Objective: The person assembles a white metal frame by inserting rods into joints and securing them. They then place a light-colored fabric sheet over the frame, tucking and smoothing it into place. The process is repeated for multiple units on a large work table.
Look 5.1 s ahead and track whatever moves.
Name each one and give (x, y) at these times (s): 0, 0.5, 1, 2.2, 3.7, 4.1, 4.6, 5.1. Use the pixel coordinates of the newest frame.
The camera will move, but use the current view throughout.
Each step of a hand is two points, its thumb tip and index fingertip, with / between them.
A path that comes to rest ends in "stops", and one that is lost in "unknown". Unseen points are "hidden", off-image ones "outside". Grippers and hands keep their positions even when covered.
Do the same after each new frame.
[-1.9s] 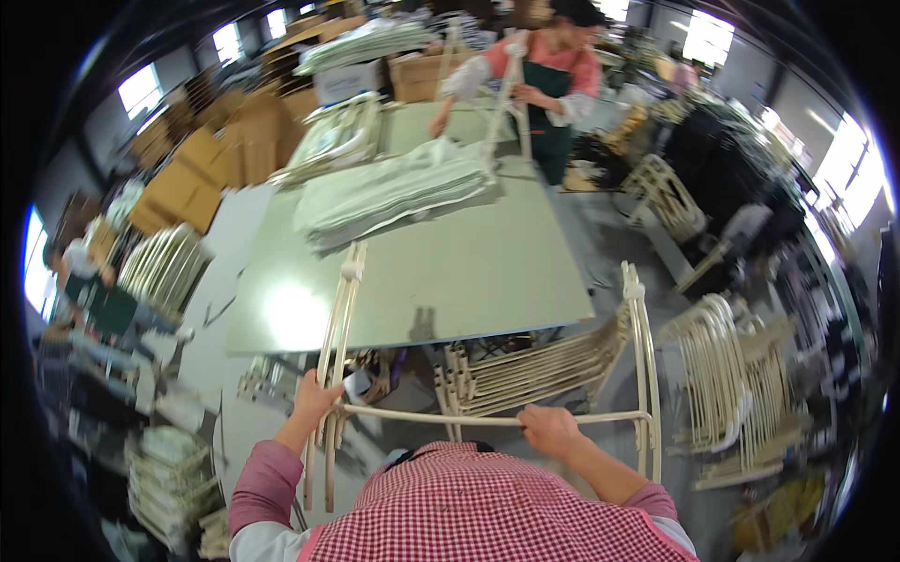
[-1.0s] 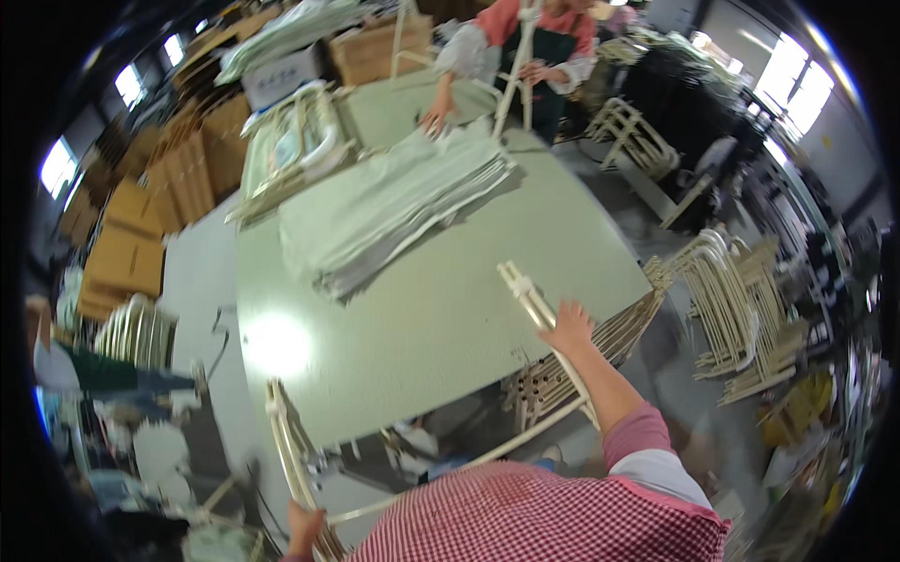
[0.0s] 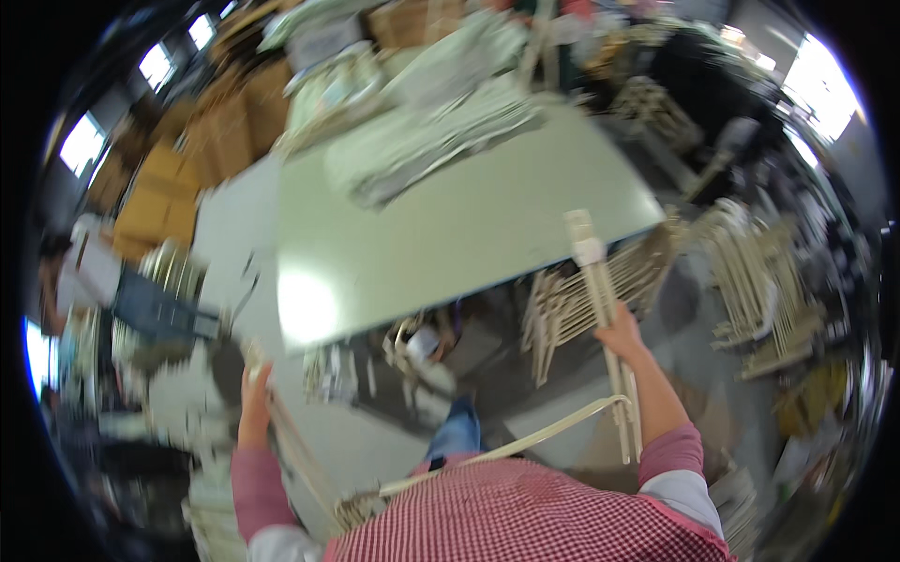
white metal folding frame: (492, 455) (472, 488) (477, 469) (464, 472) (382, 421) (460, 462) (483, 482) (472, 471)
left hand: (266, 367)/(255, 357) (308, 372)/(289, 365) (295, 366)/(289, 359) (288, 362)/(289, 366) (299, 429)/(299, 430) (274, 346)/(261, 355) (325, 378)/(310, 377) (303, 367)/(297, 360)
right hand: (599, 331)/(609, 307) (591, 373)/(597, 358) (579, 364)/(591, 349) (574, 369)/(589, 353) (754, 288)/(754, 297) (625, 285)/(640, 273) (590, 324)/(601, 312) (569, 333)/(585, 322)

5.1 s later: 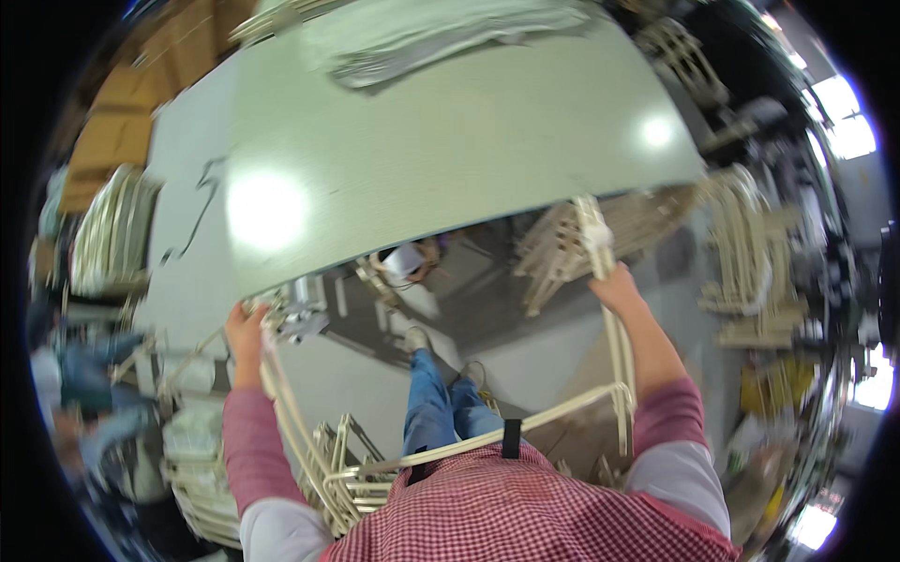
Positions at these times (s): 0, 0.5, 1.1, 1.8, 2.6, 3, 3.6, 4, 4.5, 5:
white metal folding frame: (478, 441) (471, 442) (465, 447) (467, 447) (469, 418) (461, 89) (436, 111) (453, 100) (424, 43) (437, 9)
left hand: (263, 307)/(255, 298) (252, 303)/(248, 302) (252, 303)/(248, 306) (250, 304)/(247, 304) (98, 278)/(96, 286) unknown
right hand: (595, 280)/(612, 269) (590, 286)/(607, 279) (593, 286)/(609, 281) (591, 288)/(610, 280) (703, 199)/(715, 200) (795, 40)/(808, 62) (502, 65)/(524, 78) (499, 58)/(531, 75) (471, 10)/(500, 24) outside

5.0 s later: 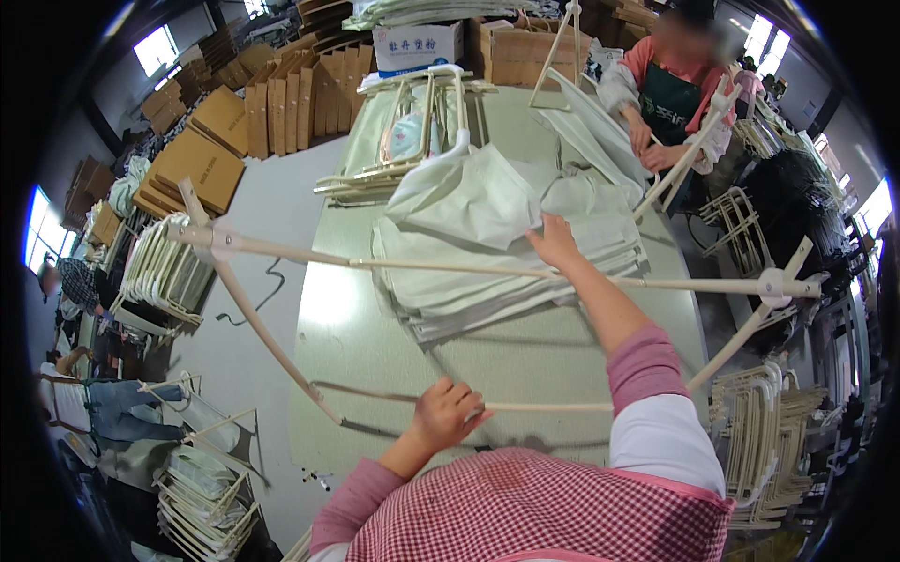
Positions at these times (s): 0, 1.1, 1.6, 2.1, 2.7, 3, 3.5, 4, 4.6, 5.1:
white metal folding frame: (499, 270) (494, 260) (494, 260) (494, 260) (494, 260) (494, 260) (494, 260) (507, 268) (495, 275) (482, 276)
pale green fabric sheet: (464, 197) (458, 247) (305, 323) (424, 466) (436, 442) (457, 439) (501, 375) (502, 342) (499, 356) (487, 361)
left hand: (485, 414)/(477, 402) (192, 241)/(157, 232) (431, 549)/(334, 541) (340, 515)/(337, 497) (322, 446)/(323, 436) (317, 426)/(328, 414) (329, 320)/(325, 310) (360, 253)/(356, 251) (354, 252)/(362, 249) (394, 270)/(388, 272)
right hand: (528, 235)/(543, 217) (647, 252)/(677, 224) (634, 538)/(624, 446) (698, 484)/(671, 468) (532, 536)/(530, 484) (615, 449)/(604, 431) (665, 310)/(666, 304) (640, 264)/(639, 259) (586, 258)/(599, 268) (571, 268)/(592, 284)

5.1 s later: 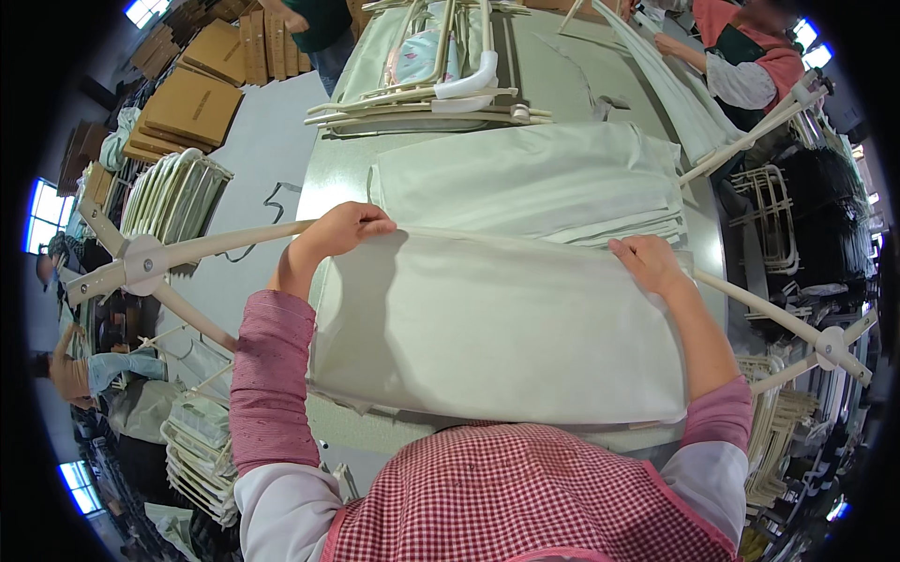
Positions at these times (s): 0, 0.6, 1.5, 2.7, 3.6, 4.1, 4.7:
white metal folding frame: (503, 239) (497, 244) (537, 253) (515, 247) (518, 228) (518, 218) (504, 224)
pale green fabric sheet: (499, 330) (498, 331) (522, 332) (505, 324) (493, 304) (513, 311) (478, 302)
left hand: (394, 227)/(387, 227) (435, 247)/(432, 237) (460, 254)/(441, 247) (340, 231)/(344, 232) (487, 249)/(461, 235) (396, 293)/(384, 268) (356, 369)/(353, 355)
right hand: (612, 244)/(631, 263) (448, 259)/(469, 248) (588, 276)/(606, 262) (683, 273)/(674, 266) (584, 255)/(593, 249) (659, 262)/(672, 246) (493, 417)/(496, 400)

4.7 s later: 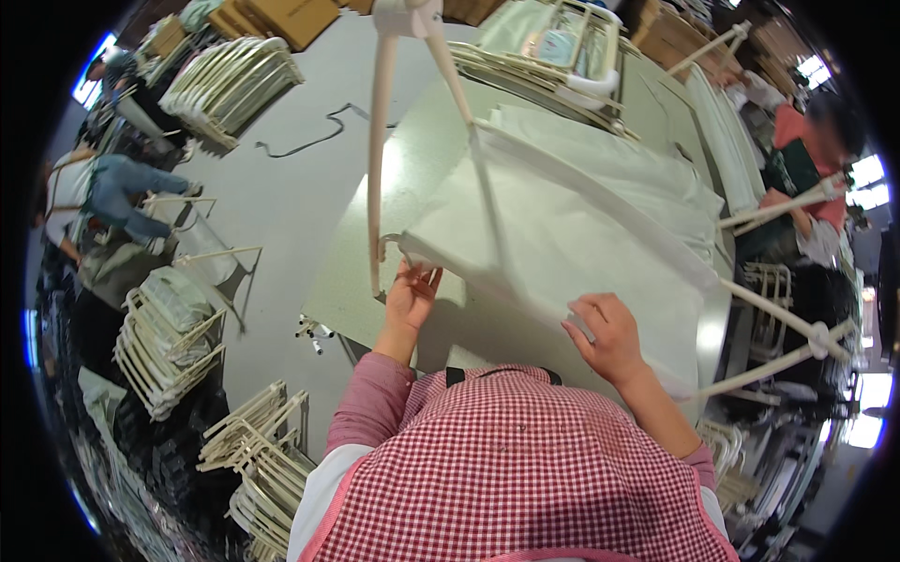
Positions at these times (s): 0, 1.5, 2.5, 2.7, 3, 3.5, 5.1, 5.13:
white metal folding frame: (598, 194) (624, 211) (632, 213) (634, 213) (632, 213) (634, 219) (668, 270) (669, 274)
pale green fabric sheet: (555, 246) (591, 265) (598, 265) (599, 268) (595, 270) (597, 269) (638, 297) (638, 301)
left hand: (415, 268)/(416, 255) (524, 280)/(521, 273) (545, 284)/(543, 286) (553, 298)/(553, 301) (547, 294)/(549, 297) (553, 296)/(550, 305) (636, 490)/(633, 482) (626, 492)/(622, 484)
right hand: (569, 329)/(578, 313) (644, 352)/(641, 343) (613, 329)/(608, 326) (603, 324)/(597, 321) (655, 350)/(649, 354) (670, 354)/(670, 358) (686, 340)/(678, 346) (686, 340)/(678, 347)

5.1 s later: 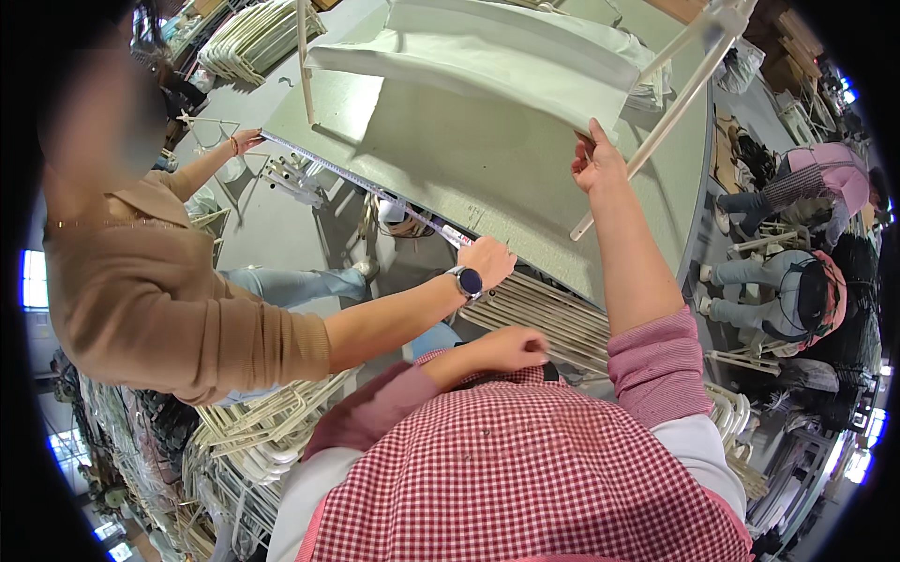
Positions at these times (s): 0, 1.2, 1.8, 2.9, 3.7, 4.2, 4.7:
white metal folding frame: (517, 28) (501, 25) (500, 27) (504, 8) (510, 19) stops
pale green fabric sheet: (495, 59) (486, 63) (484, 62) (476, 51) (486, 62) (493, 57) (493, 54)
left hand: (544, 357)/(543, 349) (520, 253)/(514, 253) (522, 258)/(515, 255) (431, 356)/(429, 357) (441, 339)/(440, 330) (484, 281)/(467, 235) (487, 281)/(465, 234)

